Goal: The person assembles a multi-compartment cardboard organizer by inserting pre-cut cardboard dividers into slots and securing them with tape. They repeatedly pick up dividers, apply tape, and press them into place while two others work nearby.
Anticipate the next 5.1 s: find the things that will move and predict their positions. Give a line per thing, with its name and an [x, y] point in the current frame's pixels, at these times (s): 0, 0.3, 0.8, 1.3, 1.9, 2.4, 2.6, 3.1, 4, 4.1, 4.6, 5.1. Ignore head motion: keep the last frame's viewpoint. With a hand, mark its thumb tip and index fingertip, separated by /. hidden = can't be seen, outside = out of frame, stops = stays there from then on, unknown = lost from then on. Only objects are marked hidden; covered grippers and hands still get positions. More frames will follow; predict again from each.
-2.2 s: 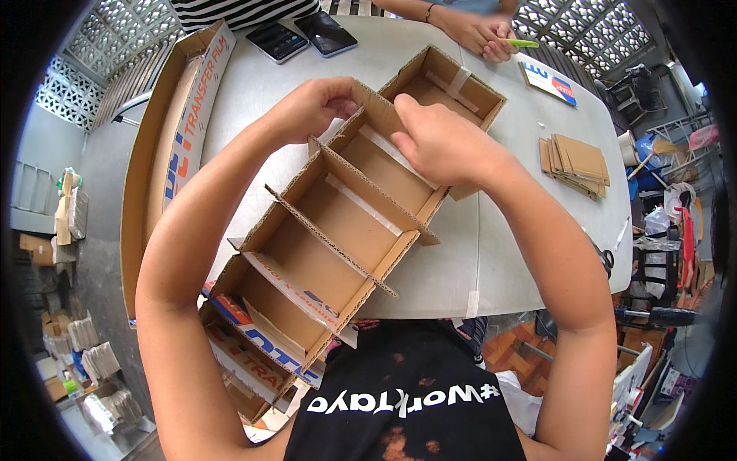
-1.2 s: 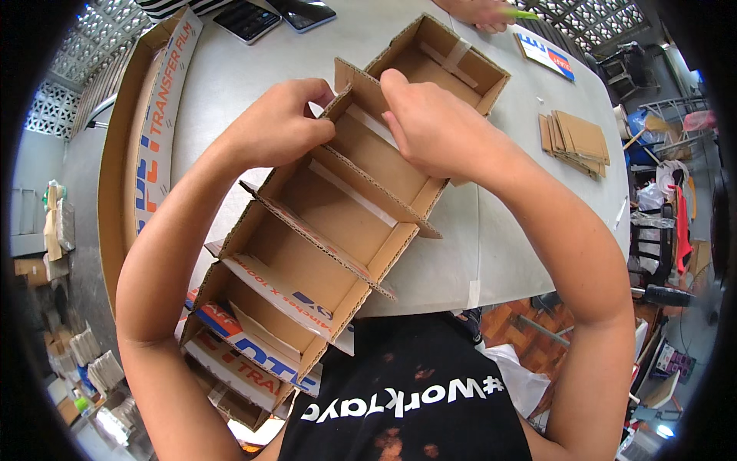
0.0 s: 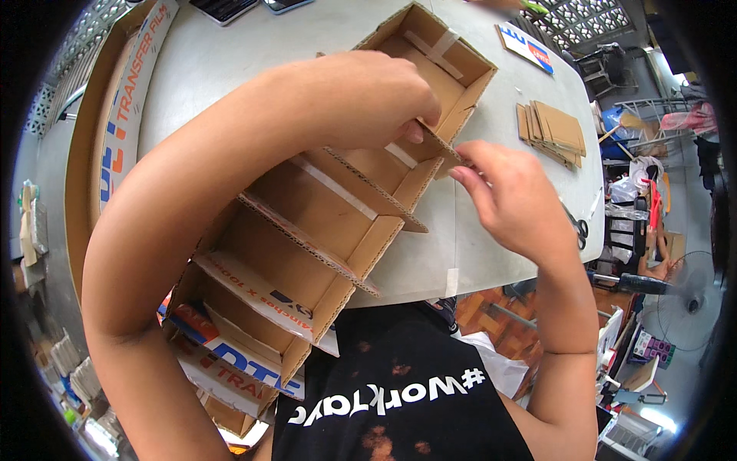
long cardboard organizer box with compartments: [322, 205] [322, 205] [322, 205] [322, 205] [322, 205] [322, 205] [322, 205] [322, 205] [322, 205] [322, 205] [322, 205] [329, 252]
slotted cardboard divider: [417, 129] [421, 134] [419, 139] [380, 115] [384, 126] [401, 126] [400, 124] [401, 130] [388, 188] [388, 180] [379, 172] [390, 155]
left hand: [387, 123]/[409, 118] [387, 119]/[406, 127] [393, 127]/[404, 127] [360, 92]/[367, 93] [381, 92]/[375, 92] [384, 101]/[369, 101] [400, 103]/[374, 104] [398, 99]/[375, 102] [390, 165]/[390, 138] [382, 177]/[385, 147] [365, 222]/[363, 197] [357, 217]/[371, 197]
right hand: [462, 166]/[472, 166] [455, 167]/[465, 173] [453, 172]/[462, 175] [398, 45]/[401, 62] [431, 80]/[425, 118] [620, 51]/[559, 103] [506, 10]/[493, 58] [374, 72]/[391, 68] [477, 226]/[502, 240] [471, 236]/[497, 247] [475, 244]/[500, 242] [436, 192]/[455, 197]

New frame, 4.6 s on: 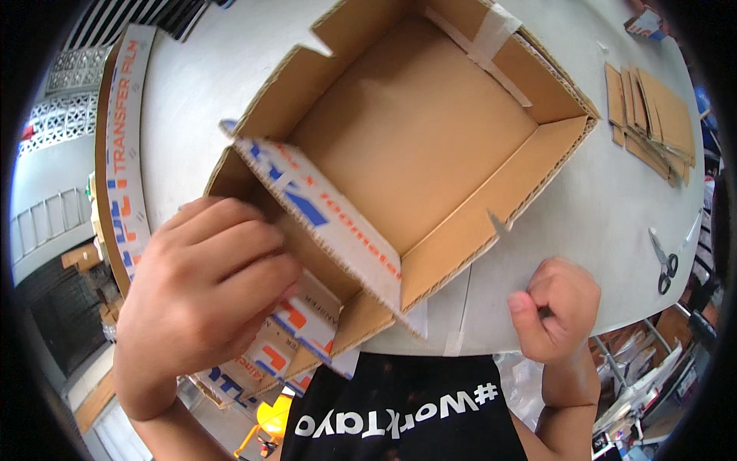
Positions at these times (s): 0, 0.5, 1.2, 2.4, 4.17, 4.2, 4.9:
long cardboard organizer box with compartments: [305, 300] [281, 311] [294, 290] [280, 250] [218, 195] stops
slotted cardboard divider: [328, 219] [334, 189] [340, 153] [221, 21] stops
left hand: [292, 299]/[284, 272] [310, 271]/[344, 235] [294, 250]/[286, 237] [291, 277]/[323, 216] [467, 283]/[481, 253] [474, 288]/[489, 258] [382, 432]/[398, 416]
right hand: [501, 306]/[536, 313] [402, 268]/[441, 274] [308, 168]/[355, 178] [368, 68]/[399, 68] [635, 230]/[636, 228] [634, 226]/[635, 224] [648, 319]/[652, 313]

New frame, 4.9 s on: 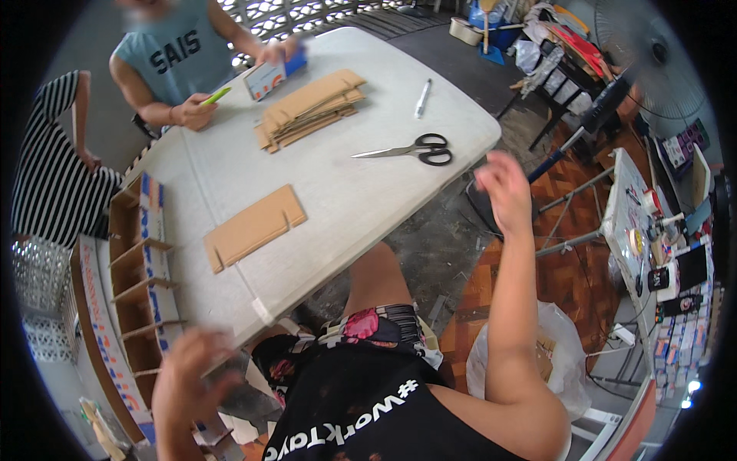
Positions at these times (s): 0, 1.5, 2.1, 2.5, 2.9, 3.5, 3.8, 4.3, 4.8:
long cardboard organizer box with compartments: [145, 302] [145, 302] [145, 302] [145, 302] [145, 302] [145, 302] [125, 318] [137, 310] [131, 299]
slotted cardboard divider: [256, 228] [256, 228] [282, 234] [301, 253] stops
strip of masking tape: [263, 312] [272, 321] [326, 310] [309, 311] [312, 301] [321, 297] [307, 287] [301, 293] [293, 286]
left hand: [242, 384]/[235, 357] [273, 364]/[270, 357] [273, 267]/[267, 241] [334, 350]/[326, 326] [295, 338]/[293, 332] [220, 326]/[191, 310] [206, 360]/[160, 330] [188, 389]/[166, 353] [191, 370]/[163, 339]
right hand: [480, 176]/[481, 170] [315, 341]/[319, 342] [393, 304]/[395, 299] [377, 316]/[378, 310] [365, 306]/[369, 304] [379, 286]/[385, 285] [356, 256]/[365, 257] [337, 251]/[342, 250] [332, 252]/[340, 251]

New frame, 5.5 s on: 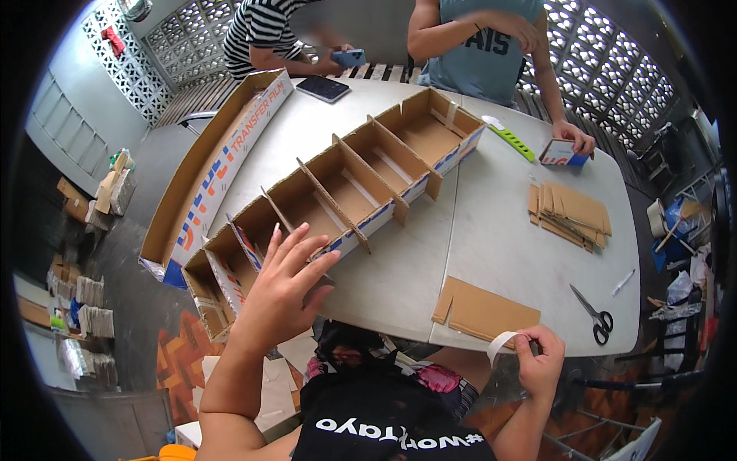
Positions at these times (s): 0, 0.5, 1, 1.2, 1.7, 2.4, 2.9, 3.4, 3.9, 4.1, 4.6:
strip of masking tape: [499, 341] [492, 333] [490, 330] [490, 330] [491, 329] [490, 330] [478, 346] [459, 360] [473, 341] stops
left hand: [324, 290]/[338, 257] [326, 288]/[337, 261] [326, 289]/[336, 264] [326, 288]/[337, 264] [326, 289]/[337, 267] [433, 351]/[444, 317] [447, 356]/[460, 339] [425, 351]/[426, 342] [434, 332]/[430, 309] [438, 328]/[434, 308] [431, 331]/[424, 313]
right hand: [519, 335]/[522, 337] [514, 327]/[516, 329] [512, 325]/[515, 327] [511, 324]/[513, 326] [512, 324]/[513, 327] [507, 330]/[509, 328] [499, 358]/[503, 358] [490, 371]/[492, 371] [506, 351]/[509, 358] stops

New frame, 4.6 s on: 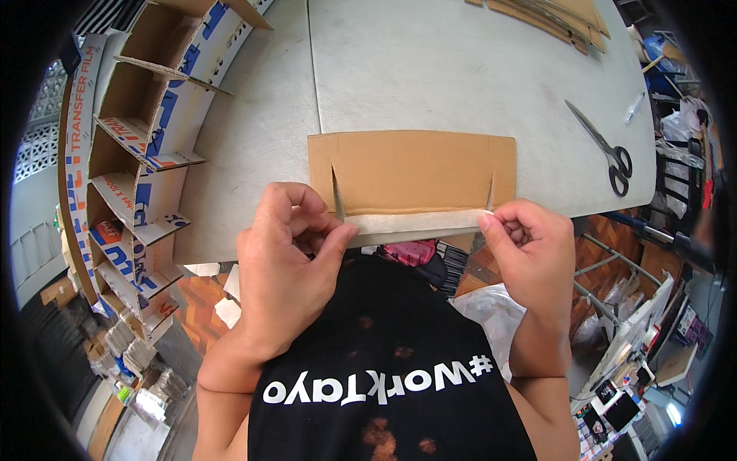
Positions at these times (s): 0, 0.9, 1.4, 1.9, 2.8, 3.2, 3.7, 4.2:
strip of masking tape: [415, 221] [418, 215] [414, 214] [411, 212] [441, 208] [478, 210] [452, 204] [436, 206]
left hand: [345, 227]/[316, 210] [342, 218]/[313, 212] [342, 217]/[318, 211] [340, 191]/[310, 192] [425, 231]/[449, 204] [434, 243]/[462, 201] [405, 231]/[428, 194] [394, 226]/[406, 194]
right hand: [486, 218]/[493, 227] [485, 215]/[493, 228] [486, 213]/[494, 225] [486, 210]/[493, 224] [483, 207]/[491, 221] [491, 192]/[503, 195] [470, 195]/[492, 182] [465, 194]/[491, 181]

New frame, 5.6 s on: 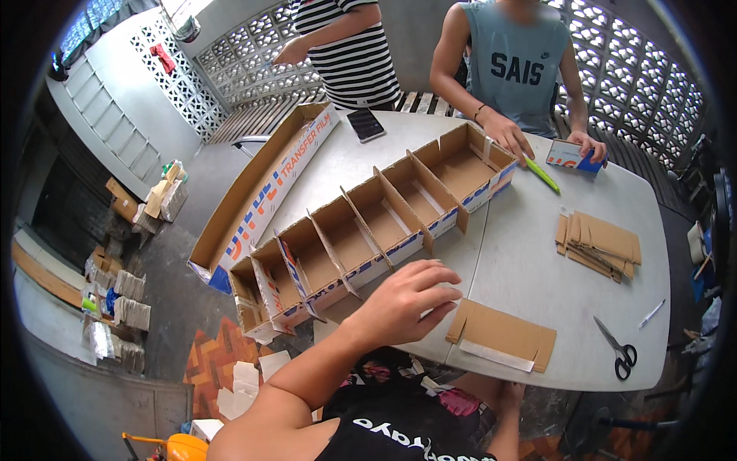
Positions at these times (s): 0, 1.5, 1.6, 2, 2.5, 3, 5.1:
slotted cardboard divider: [502, 335] [502, 335] [502, 335] [503, 328] [510, 317] [506, 318] [551, 326]
strip of masking tape: [496, 356] [496, 356] [496, 356] [493, 353] [499, 348] [491, 352] [542, 353]
black-handled scissors: [617, 349] [617, 349] [617, 349] [619, 355] [501, 406] [503, 392] [601, 370]
left hand: [449, 302]/[456, 295] [488, 334]/[504, 325] [496, 338]/[514, 324] [501, 342]/[505, 303] [503, 336]/[499, 300] [494, 341]/[494, 307] [503, 330]/[496, 314]
right hand: [500, 372]/[518, 362] [634, 366]/[637, 359] [632, 363]/[637, 352] [622, 377]/[632, 357] [476, 427]/[507, 403] [481, 418]/[510, 397] [568, 355]/[565, 353]

